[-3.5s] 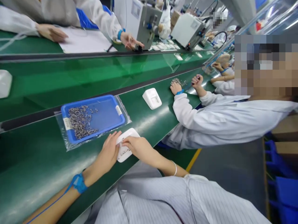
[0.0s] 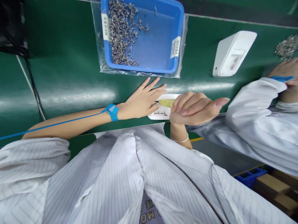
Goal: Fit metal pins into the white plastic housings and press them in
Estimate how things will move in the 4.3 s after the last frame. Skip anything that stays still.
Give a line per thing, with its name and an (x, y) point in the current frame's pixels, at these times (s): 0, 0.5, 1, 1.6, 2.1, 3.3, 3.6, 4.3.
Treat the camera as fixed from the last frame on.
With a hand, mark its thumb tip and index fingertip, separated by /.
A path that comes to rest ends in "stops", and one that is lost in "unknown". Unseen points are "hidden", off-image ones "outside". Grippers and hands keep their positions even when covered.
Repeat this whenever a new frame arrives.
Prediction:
white plastic housing: (163, 107) (169, 106) (169, 108) hidden hidden hidden hidden hidden
white plastic housing: (234, 54) (234, 54) (234, 54) (234, 54) (234, 54) (234, 54) (235, 48) (166, 100)
yellow-handled pressing tool: (169, 103) (160, 109) (167, 88) (175, 60) hidden hidden hidden hidden
left hand: (156, 104)/(167, 92) (154, 106)/(166, 92) (170, 124)/(185, 99) outside (167, 14)/(164, 16) (155, 34)/(158, 34) (159, 86)/(171, 90) (160, 110)/(169, 84)
right hand: (223, 95)/(184, 115) (172, 139)/(161, 132) (186, 44)/(177, 73) (141, 32)/(144, 33) (162, 25)/(158, 24) (167, 41)/(165, 44) (238, 55)/(234, 54) (158, 107)/(158, 106)

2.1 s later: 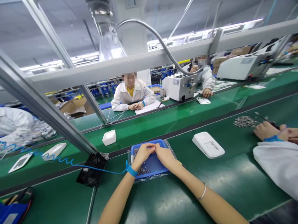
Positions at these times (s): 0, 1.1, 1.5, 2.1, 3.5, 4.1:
white plastic housing: (208, 144) (208, 144) (205, 145) (183, 201) (182, 204) (180, 204)
left hand: (157, 147)/(157, 147) (155, 155)/(157, 154) (167, 186)/(176, 188) (183, 218)/(177, 182) (177, 200)/(178, 184) (176, 203)/(179, 185)
right hand: (158, 150)/(156, 149) (161, 157)/(162, 157) (206, 150)/(206, 148) (175, 210)/(176, 210) (186, 166)/(171, 160) (177, 170)/(168, 158)

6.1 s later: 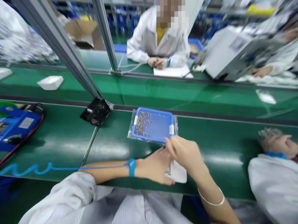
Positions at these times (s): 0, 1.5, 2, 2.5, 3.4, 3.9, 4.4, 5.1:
yellow-handled pressing tool: hidden (180, 136) hidden hidden (181, 116) (190, 121) hidden hidden
right hand: (170, 145)/(170, 150) (154, 125)/(154, 124) (172, 106)/(170, 107) (183, 104)/(166, 117) (213, 90)/(193, 109) (202, 88)/(188, 106) (160, 114)/(159, 115) (158, 114)/(156, 113)

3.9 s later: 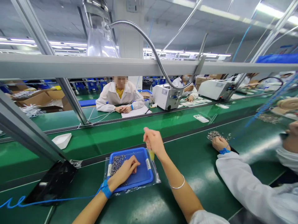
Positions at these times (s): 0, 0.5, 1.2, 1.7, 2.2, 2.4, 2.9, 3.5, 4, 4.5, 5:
yellow-handled pressing tool: (151, 152) hidden hidden hidden hidden hidden hidden (164, 140) (167, 145) (168, 144) (165, 145)
left hand: (141, 162)/(138, 166) (129, 150)/(127, 155) (127, 150)/(126, 155) (126, 148)/(126, 152) (125, 149)/(126, 153) (127, 150)/(125, 153) (130, 154)/(129, 159) (140, 167)/(141, 168) (152, 164)/(152, 157) (153, 170)/(153, 157) (148, 166)/(154, 158)
right hand: (146, 126)/(145, 141) (131, 154)/(130, 155) (128, 154)/(127, 154) (127, 150)/(126, 150) (126, 149)/(127, 151) (123, 152)/(127, 150) (130, 147)/(129, 148) (173, 121)/(167, 117) (175, 123)/(169, 118) (174, 125)/(171, 120) (170, 125)/(168, 127)

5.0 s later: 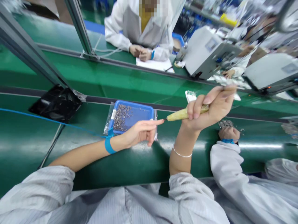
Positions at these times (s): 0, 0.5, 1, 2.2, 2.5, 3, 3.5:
yellow-handled pressing tool: (183, 114) (181, 112) (183, 114) (132, 103) (84, 82) (81, 85) (81, 84)
left hand: (157, 128)/(164, 121) (150, 116)/(162, 122) (150, 116)/(162, 122) (124, 120)/(134, 119) (127, 132)/(120, 137) (129, 132)/(122, 136) (132, 134)/(122, 136)
right hand: (226, 92)/(219, 93) (218, 87)/(208, 90) (216, 90)/(204, 92) (146, 75)/(144, 79) (79, 49)/(81, 59) (77, 59)/(79, 66) (79, 60)/(80, 65)

